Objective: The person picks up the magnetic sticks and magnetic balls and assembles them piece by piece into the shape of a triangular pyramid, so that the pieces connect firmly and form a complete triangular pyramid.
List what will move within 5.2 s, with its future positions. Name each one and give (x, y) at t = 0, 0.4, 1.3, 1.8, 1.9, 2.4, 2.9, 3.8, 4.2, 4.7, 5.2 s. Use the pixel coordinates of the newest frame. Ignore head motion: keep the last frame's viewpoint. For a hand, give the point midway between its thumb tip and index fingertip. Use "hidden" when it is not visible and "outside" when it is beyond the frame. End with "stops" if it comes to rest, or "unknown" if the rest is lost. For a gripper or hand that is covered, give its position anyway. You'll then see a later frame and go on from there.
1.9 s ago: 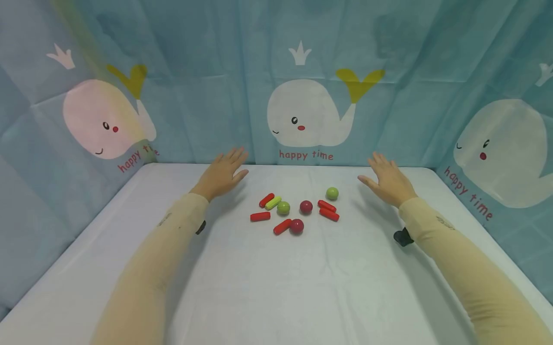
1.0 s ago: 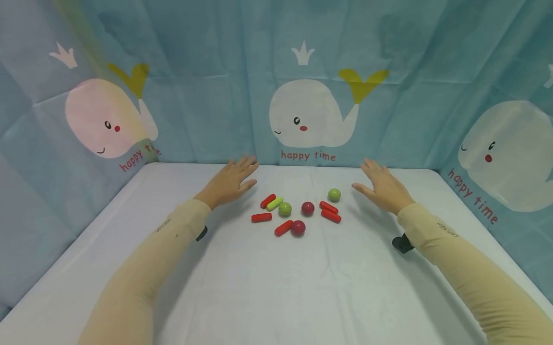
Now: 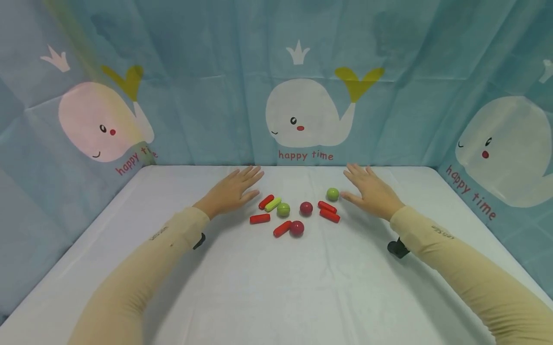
left hand: (254, 185) (258, 189) (262, 190) (259, 190) (259, 192) (260, 198) (261, 201) (257, 204) (258, 206) (257, 205) (259, 196)
right hand: (339, 184) (335, 187) (331, 186) (331, 179) (331, 179) (331, 181) (327, 188) (327, 193) (328, 195) (329, 196) (321, 190)

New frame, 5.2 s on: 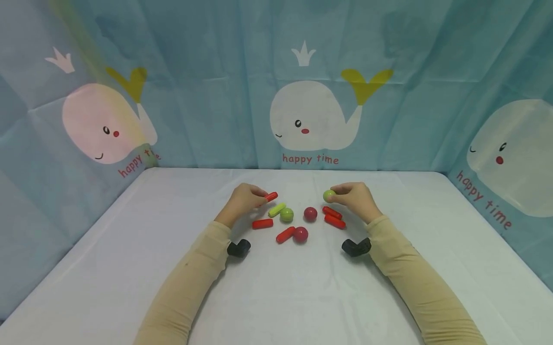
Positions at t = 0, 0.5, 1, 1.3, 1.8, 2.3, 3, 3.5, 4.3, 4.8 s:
red magnetic stick: (270, 197) (278, 195) (287, 197) (291, 201) (295, 203) (295, 202) (296, 201) (297, 199) (306, 192) (306, 192)
green magnetic ball: (329, 196) (320, 194) (314, 195) (312, 196) (310, 200) (310, 200) (311, 199) (314, 197) (324, 192) (324, 192)
left hand: (262, 200) (270, 198) (278, 200) (282, 203) (286, 205) (286, 203) (287, 202) (287, 200) (303, 225) (302, 236)
right hand: (326, 195) (317, 193) (311, 194) (309, 195) (307, 198) (306, 199) (306, 198) (309, 196) (319, 191) (319, 191)

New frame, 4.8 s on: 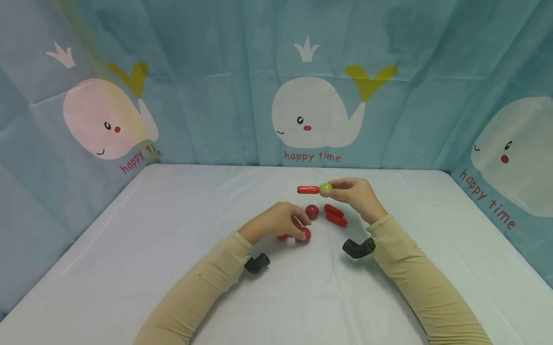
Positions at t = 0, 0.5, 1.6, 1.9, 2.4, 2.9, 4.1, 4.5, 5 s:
red magnetic stick: (308, 190) (307, 191) (309, 188) (308, 188) (307, 188) (305, 188) (304, 198) (306, 203) (305, 204)
green magnetic ball: (326, 190) (325, 191) (327, 189) (325, 189) (325, 189) (322, 189) (319, 206) (322, 214) (320, 217)
dark red magnetic ball: (303, 235) (304, 234) (289, 190) (286, 188) (287, 188) (288, 188) (288, 189) (291, 192) (292, 193)
left hand: (303, 234) (303, 236) (284, 187) (278, 184) (279, 185) (280, 185) stops
right hand: (321, 189) (321, 189) (322, 188) (321, 187) (319, 188) (318, 189) (308, 205) stops

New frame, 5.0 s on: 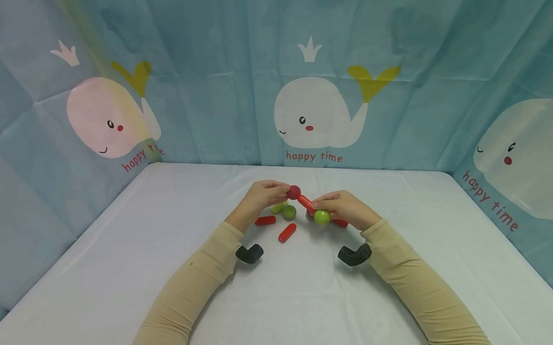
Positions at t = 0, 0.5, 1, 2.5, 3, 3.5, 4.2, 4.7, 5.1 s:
red magnetic stick: (307, 204) (309, 201) (309, 200) (314, 195) (314, 195) (313, 196) (314, 196) (322, 190) (328, 187)
green magnetic ball: (321, 218) (323, 214) (323, 214) (326, 209) (326, 209) (325, 211) (326, 211) (332, 205) (338, 202)
dark red magnetic ball: (294, 193) (296, 189) (297, 189) (304, 183) (304, 182) (303, 184) (305, 184) (313, 178) (319, 175)
lime green magnetic stick: (280, 207) (280, 207) (280, 207) (281, 192) (288, 191) (291, 192) (292, 191) (299, 185) (305, 181)
left hand: (284, 188) (274, 198) (272, 206) (271, 195) (278, 194) (281, 195) (283, 194) (288, 195) (300, 201)
right hand: (306, 207) (310, 205) (310, 205) (314, 199) (315, 199) (313, 202) (314, 201) (320, 195) (326, 191)

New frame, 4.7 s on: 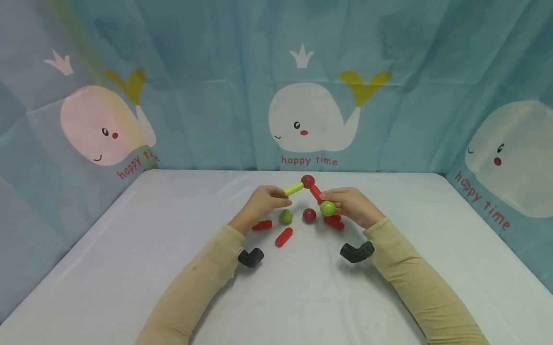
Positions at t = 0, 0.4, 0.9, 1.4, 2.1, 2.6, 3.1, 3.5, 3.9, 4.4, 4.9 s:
red magnetic stick: (317, 194) (323, 190) (325, 190) (325, 190) (323, 191) (321, 193) (315, 195) (303, 193) (297, 197) stops
green magnetic ball: (327, 208) (333, 205) (335, 204) (335, 203) (333, 205) (331, 207) (326, 209) (314, 205) (307, 207) stops
dark red magnetic ball: (308, 181) (314, 178) (317, 177) (317, 177) (314, 179) (312, 181) (307, 182) (295, 184) (288, 188) stops
lime green magnetic stick: (294, 189) (300, 185) (302, 184) (302, 184) (300, 185) (298, 188) (294, 191) (283, 191) (277, 196) stops
dark red magnetic ball: (309, 216) (309, 216) (309, 216) (300, 210) (281, 202) (282, 199) (280, 199) (271, 199) (265, 203) stops
left hand: (284, 198) (296, 204) (305, 213) (294, 210) (274, 202) (275, 199) (274, 199) (263, 199) (259, 203) (256, 206) (249, 223)
right hand: (316, 198) (321, 194) (323, 193) (323, 194) (322, 195) (320, 197) (315, 199) (301, 197) (295, 199) (295, 199) (300, 202)

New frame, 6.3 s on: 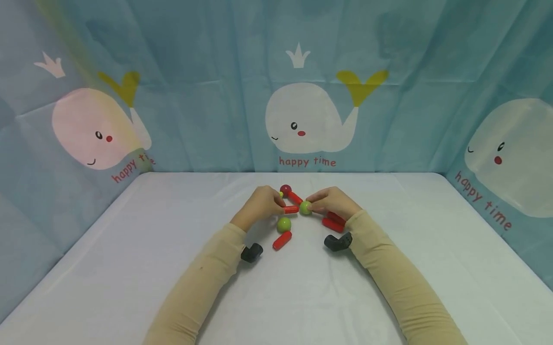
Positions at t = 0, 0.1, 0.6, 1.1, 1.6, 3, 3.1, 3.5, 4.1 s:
left hand: (279, 212) (280, 212) (269, 197) (259, 204) (264, 208) stops
right hand: (301, 205) (301, 205) (302, 205) (300, 207) (298, 208) (327, 208) (329, 210) (331, 217) (331, 219)

